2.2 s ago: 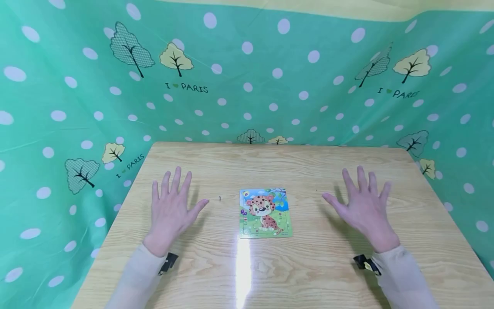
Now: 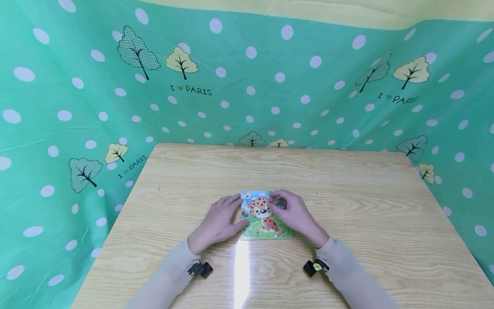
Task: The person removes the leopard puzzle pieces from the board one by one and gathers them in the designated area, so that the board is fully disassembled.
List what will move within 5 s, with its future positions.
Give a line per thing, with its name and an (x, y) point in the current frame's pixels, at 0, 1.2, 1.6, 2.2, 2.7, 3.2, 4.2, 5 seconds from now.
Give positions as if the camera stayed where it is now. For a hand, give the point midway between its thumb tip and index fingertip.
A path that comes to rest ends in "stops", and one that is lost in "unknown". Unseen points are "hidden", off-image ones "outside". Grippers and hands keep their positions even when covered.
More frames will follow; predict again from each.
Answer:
right hand: (266, 203) (248, 205) (248, 205) (250, 206) (250, 205) (249, 204) (250, 200) (255, 195)

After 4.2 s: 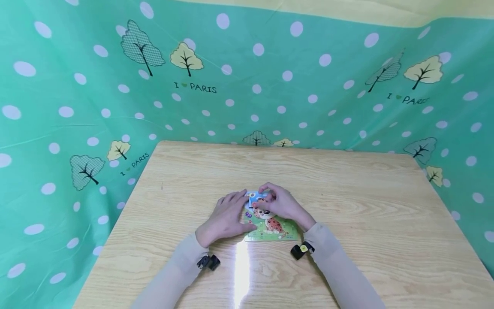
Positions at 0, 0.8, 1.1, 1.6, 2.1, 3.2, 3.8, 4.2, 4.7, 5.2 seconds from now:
puzzle piece with sky and leopard ear: (255, 200) (257, 200) (260, 201) (267, 200) (277, 199) (310, 193) (327, 190) (334, 189) stops
right hand: (254, 201) (259, 196) (262, 195) (270, 194) (281, 192) (315, 188) (332, 184) (339, 182) stops

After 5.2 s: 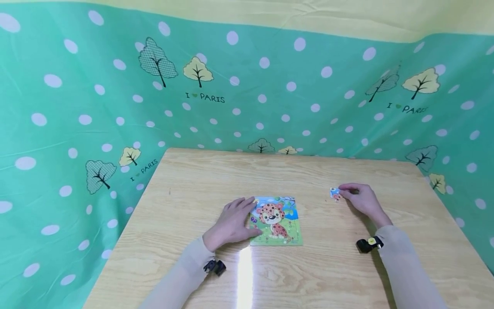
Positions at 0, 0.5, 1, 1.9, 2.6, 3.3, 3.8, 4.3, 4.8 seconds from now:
right hand: (340, 189) (334, 189) (313, 192) (292, 199) (271, 205) (261, 212) stops

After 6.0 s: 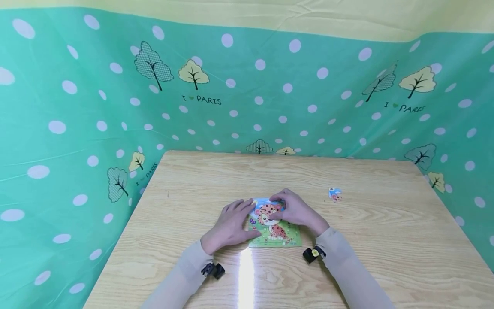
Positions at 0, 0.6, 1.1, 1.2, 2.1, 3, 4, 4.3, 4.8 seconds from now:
puzzle piece with spotted leopard forehead: (273, 207) (273, 206) (272, 206) (273, 203) (286, 201) (303, 199) (326, 193) (334, 188) (347, 188)
right hand: (267, 210) (268, 209) (271, 214) (272, 211) (287, 201) (305, 197) (331, 190) (339, 185) (352, 185)

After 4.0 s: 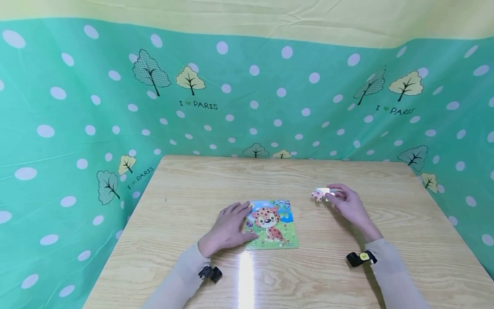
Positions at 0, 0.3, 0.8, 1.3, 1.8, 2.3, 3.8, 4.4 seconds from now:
puzzle piece with spotted leopard forehead: (321, 194) (329, 189) (341, 189) (346, 195) stops
right hand: (326, 191) (334, 187) (347, 186) (353, 192) (348, 192) (347, 192) (319, 196) (301, 202)

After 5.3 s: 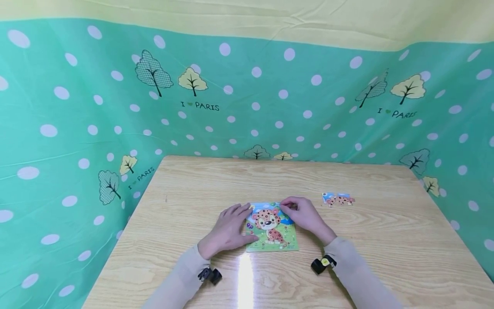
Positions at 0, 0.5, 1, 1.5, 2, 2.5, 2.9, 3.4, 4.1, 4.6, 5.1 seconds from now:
puzzle piece with blue pond and greenery: (283, 215) (283, 215) (283, 215) (283, 215) (283, 215) (283, 215) (287, 215) (287, 216) (287, 214) (294, 209) (316, 202)
right hand: (278, 208) (274, 209) (273, 208) (274, 209) (274, 210) (280, 219) (280, 223) (280, 223) (284, 217) (294, 213) (313, 206)

